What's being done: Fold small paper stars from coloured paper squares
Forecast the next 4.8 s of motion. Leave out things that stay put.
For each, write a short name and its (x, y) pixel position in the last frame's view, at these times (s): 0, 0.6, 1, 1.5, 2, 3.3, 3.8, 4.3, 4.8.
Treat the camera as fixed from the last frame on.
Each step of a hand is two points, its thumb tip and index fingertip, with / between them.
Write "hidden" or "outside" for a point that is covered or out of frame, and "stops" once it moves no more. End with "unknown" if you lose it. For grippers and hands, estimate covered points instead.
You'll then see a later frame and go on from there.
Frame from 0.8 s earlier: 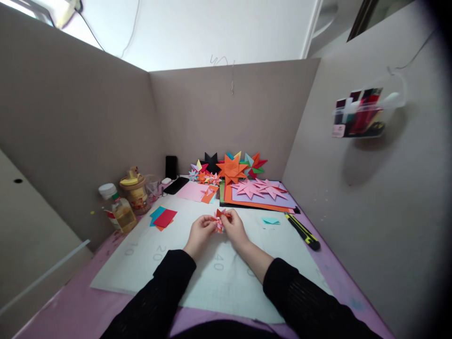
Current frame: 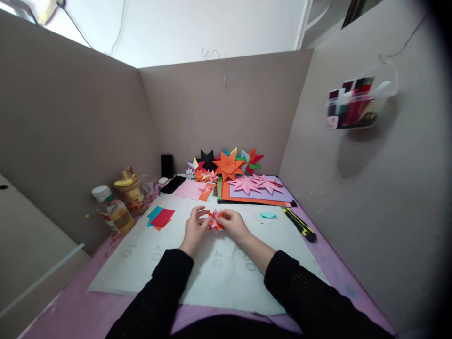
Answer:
left hand: (211, 218)/(205, 209) (218, 222)/(215, 220) (214, 218)/(215, 220) (214, 219)/(212, 218) (215, 221)/(211, 215) (213, 221)/(209, 216) (215, 224)/(211, 218) (212, 220)/(211, 225) (213, 220)/(212, 219)
right hand: (216, 218)/(217, 218) (218, 216)/(221, 217) (216, 218)/(217, 220) (218, 217)/(218, 223) (220, 213)/(221, 221) (219, 215)/(217, 221) (215, 223)/(218, 228) stops

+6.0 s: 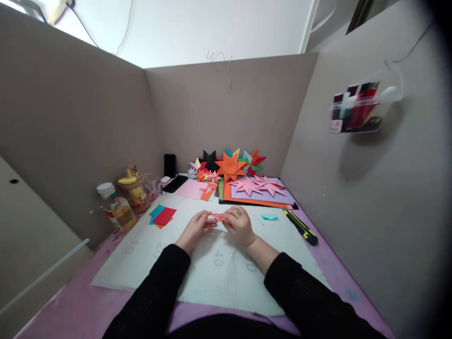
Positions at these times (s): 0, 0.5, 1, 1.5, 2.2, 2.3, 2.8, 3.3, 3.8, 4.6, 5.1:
left hand: (209, 211)/(213, 213) (206, 213)/(208, 207) (210, 217)/(204, 207) (200, 207)/(211, 211) (216, 220)/(215, 225) (216, 220)/(215, 225) (218, 221)/(214, 217) (217, 220)/(212, 213) (215, 221)/(212, 217) (217, 221)/(213, 215) (212, 219)/(212, 216)

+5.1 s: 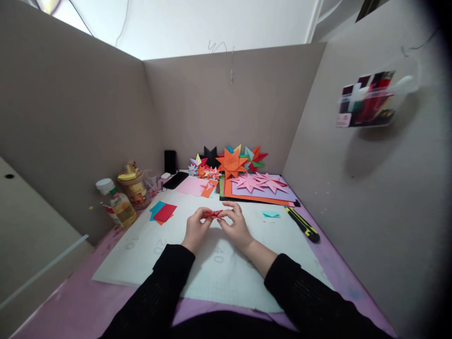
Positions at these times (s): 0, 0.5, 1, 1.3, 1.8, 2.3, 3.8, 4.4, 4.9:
right hand: (220, 219)/(218, 218) (223, 215)/(220, 215) (221, 216)/(219, 215) (223, 214)/(220, 216) (223, 214)/(220, 215) (221, 217)/(217, 216) (218, 217)/(222, 207) (222, 216)/(225, 207) (221, 219)/(217, 219)

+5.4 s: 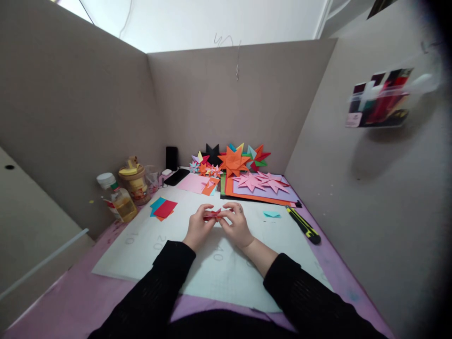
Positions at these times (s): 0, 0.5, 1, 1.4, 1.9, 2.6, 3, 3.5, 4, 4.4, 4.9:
left hand: (215, 218)/(213, 208) (216, 219)/(215, 209) (217, 219)/(212, 208) (216, 220)/(212, 208) (216, 221)/(214, 209) (218, 222)/(216, 210) (217, 214)/(211, 209) (213, 211)/(210, 219) (214, 211)/(212, 213) stops

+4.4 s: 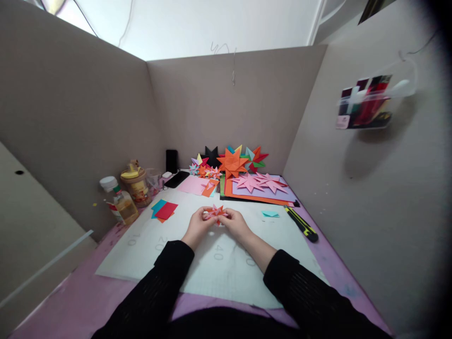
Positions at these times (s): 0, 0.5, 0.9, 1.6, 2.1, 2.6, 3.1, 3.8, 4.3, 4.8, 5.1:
right hand: (219, 217)/(219, 219) (222, 214)/(221, 211) (221, 216)/(217, 213) (222, 215)/(218, 214) (222, 211)/(221, 215) (222, 210)/(222, 214) (222, 213)/(220, 212) (222, 215)/(219, 215) (219, 213)/(222, 204) (219, 219)/(219, 210) (221, 215)/(223, 207)

